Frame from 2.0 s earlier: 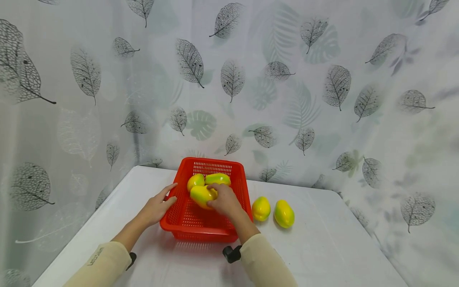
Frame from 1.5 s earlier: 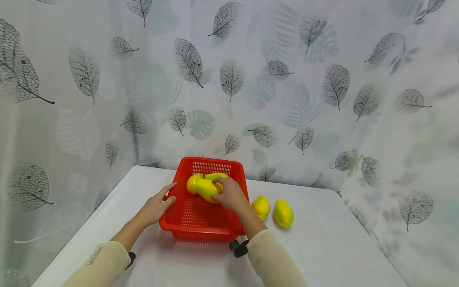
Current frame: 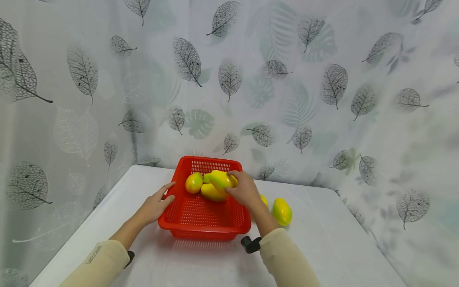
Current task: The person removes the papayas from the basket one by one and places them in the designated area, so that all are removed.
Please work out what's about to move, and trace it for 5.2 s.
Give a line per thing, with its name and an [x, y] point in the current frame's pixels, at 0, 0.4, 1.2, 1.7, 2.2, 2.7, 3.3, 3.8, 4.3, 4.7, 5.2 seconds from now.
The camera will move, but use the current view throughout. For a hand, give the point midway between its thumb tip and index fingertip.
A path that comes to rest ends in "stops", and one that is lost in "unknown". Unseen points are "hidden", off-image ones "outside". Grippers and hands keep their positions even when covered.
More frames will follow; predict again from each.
yellow-green papaya: [222, 181] [227, 181] [237, 180] [243, 179] [249, 179] [259, 180] [270, 184] [276, 185] [282, 187] [287, 189] [293, 191]
right hand: [228, 181] [233, 181] [243, 180] [249, 179] [256, 179] [265, 180] [276, 184] [283, 185] [289, 187] [295, 188] [301, 190]

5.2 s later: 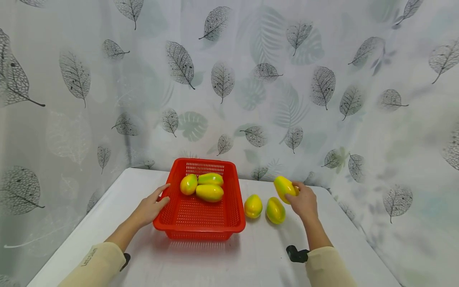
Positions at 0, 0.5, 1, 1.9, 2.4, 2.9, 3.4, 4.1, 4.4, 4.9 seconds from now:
yellow-green papaya: [285, 190] [291, 195] [293, 199] [294, 205] [295, 209] stops
right hand: [293, 188] [299, 195] [301, 199] [302, 206] [302, 209] [303, 212] [302, 212] [299, 205] [295, 201] [288, 196]

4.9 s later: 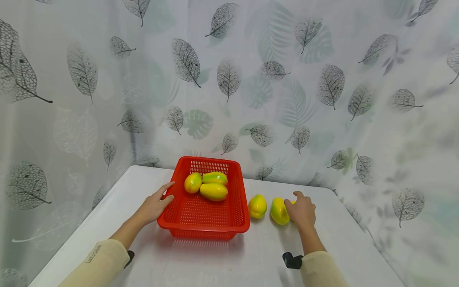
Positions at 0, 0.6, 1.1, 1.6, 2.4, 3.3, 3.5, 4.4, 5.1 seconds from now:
right hand: [294, 198] [280, 188] [273, 183] [264, 178] [254, 171] [241, 166] [239, 167] [228, 168] [218, 177]

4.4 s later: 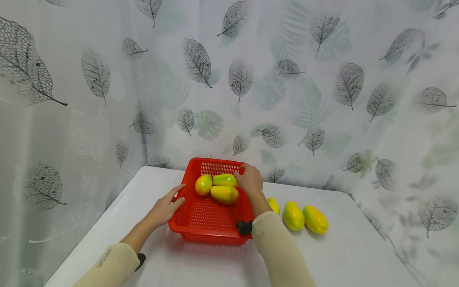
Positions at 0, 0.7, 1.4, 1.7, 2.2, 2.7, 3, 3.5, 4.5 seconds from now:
yellow-green papaya: [224, 194] [224, 194] [224, 194] [223, 194] [223, 193] [224, 191] [226, 186] [229, 179] [241, 178]
right hand: [240, 170] [229, 179] [225, 189] [226, 190] [225, 190] [227, 188] [229, 183] [233, 176] [246, 176]

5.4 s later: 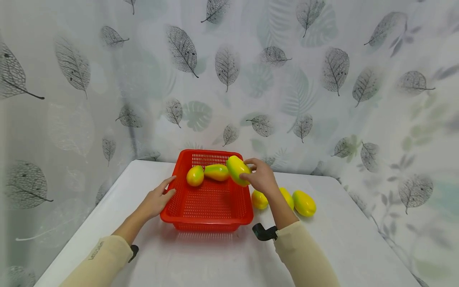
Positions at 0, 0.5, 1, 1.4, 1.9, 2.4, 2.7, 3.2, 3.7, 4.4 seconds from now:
yellow-green papaya: [238, 171] [250, 175] [259, 182] [263, 188] [267, 196] [268, 205] [269, 209] [268, 215] [269, 222] [268, 226]
right hand: [244, 169] [254, 173] [263, 180] [269, 186] [273, 194] [274, 203] [274, 207] [273, 212] [274, 219] [273, 222]

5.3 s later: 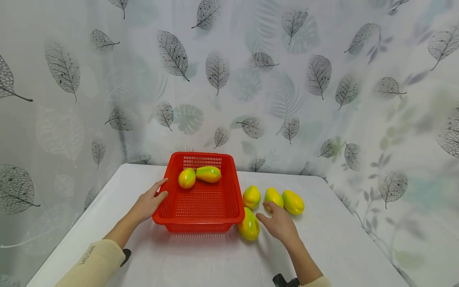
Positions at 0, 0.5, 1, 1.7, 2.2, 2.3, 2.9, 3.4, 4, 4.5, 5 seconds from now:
right hand: [262, 210] [254, 192] [248, 184] [242, 178] [238, 174] [238, 174] [235, 171] [233, 170] [230, 166] [225, 164] [222, 163]

